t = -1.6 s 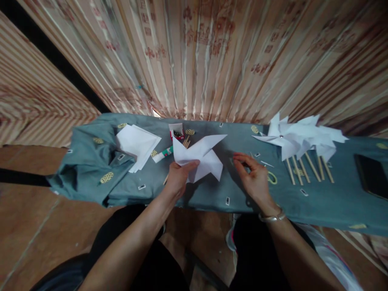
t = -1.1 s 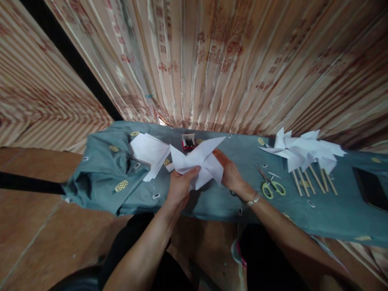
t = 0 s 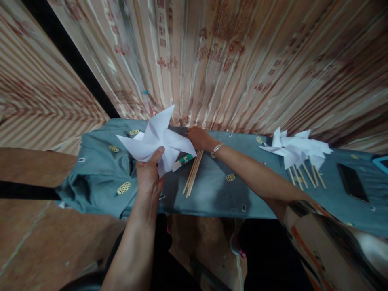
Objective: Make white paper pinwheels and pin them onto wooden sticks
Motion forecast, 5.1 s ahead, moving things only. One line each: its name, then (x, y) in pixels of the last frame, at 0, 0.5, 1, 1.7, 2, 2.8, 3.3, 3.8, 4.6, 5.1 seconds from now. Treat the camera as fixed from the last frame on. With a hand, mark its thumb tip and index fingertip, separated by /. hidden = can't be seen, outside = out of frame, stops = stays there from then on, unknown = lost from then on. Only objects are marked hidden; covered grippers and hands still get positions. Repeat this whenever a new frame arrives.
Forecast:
white paper pinwheel: (161, 145) (168, 142) (171, 142) (172, 142) (174, 142) (213, 153) (222, 155) (224, 156) (233, 162) (236, 163)
small metal pin: hidden hidden hidden hidden hidden hidden hidden hidden (243, 175) (238, 169)
left hand: (165, 148)/(155, 138) (172, 144)/(164, 137) (175, 144)/(165, 135) (178, 144)/(169, 138) (180, 144)/(171, 140) (218, 155)/(211, 153) (226, 157)/(220, 154) (228, 158)/(222, 155) (235, 164)/(231, 161) (240, 168)/(235, 163)

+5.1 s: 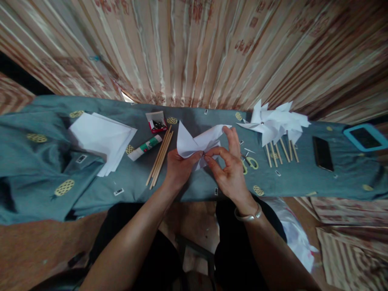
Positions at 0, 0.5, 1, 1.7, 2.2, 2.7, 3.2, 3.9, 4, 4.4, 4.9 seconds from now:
white paper pinwheel: (200, 147) (201, 148) (200, 148) (203, 148) (205, 151) (206, 154) (206, 156) stops
left hand: (205, 153)/(199, 147) (205, 153)/(200, 148) (205, 155)/(200, 150) (208, 155)/(203, 148) (209, 157)/(203, 151) (210, 158)/(203, 154) (209, 158)/(203, 157) (211, 160)/(203, 158) stops
right hand: (208, 156)/(206, 158) (208, 157)/(206, 158) (207, 157)/(206, 158) (209, 155)/(215, 150) (208, 157)/(224, 135) (207, 159)/(219, 140) (208, 159)/(219, 139) (209, 160)/(218, 142) (209, 161)/(218, 142) (208, 160)/(215, 144) (208, 160)/(215, 144)

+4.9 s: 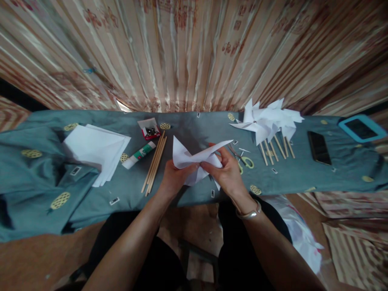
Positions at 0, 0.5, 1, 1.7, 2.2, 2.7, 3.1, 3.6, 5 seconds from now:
white paper pinwheel: (198, 162) (198, 163) (200, 171) (205, 180) (209, 186) (226, 183) (233, 189) (236, 192) (230, 191)
wooden stick: hidden hidden hidden hidden (187, 160) (210, 171) (211, 175) (217, 181) (209, 186)
left hand: (202, 164)/(195, 164) (201, 168)/(195, 167) (160, 156)/(163, 152) (159, 158)/(160, 158) (177, 168)/(181, 167) (195, 179)/(194, 187) (198, 182)/(199, 188) (202, 187)/(207, 190) (194, 191)/(199, 189)
right hand: (200, 164)/(208, 148) (200, 166)/(205, 153) (204, 175)/(209, 153) (210, 184)/(213, 160) (218, 186)/(219, 163) (239, 182)/(255, 155) (245, 189)/(265, 162) (248, 190)/(266, 164) (237, 186)/(234, 171)

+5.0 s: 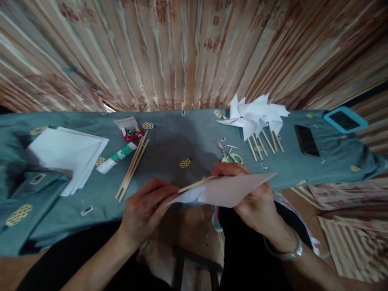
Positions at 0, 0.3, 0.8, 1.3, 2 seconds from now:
white paper pinwheel: (212, 191) (203, 184) (190, 186) (184, 186) (185, 186)
wooden stick: (190, 187) (185, 203) (178, 230) (177, 228) (181, 226)
left hand: (173, 194)/(180, 192) (183, 201)/(183, 205) (186, 220)/(192, 215) (185, 216)/(190, 216) (189, 214)/(191, 219)
right hand: (220, 185)/(214, 169) (215, 172)/(206, 164) (196, 180)/(191, 176) (190, 179)/(186, 178) (190, 177)/(188, 178)

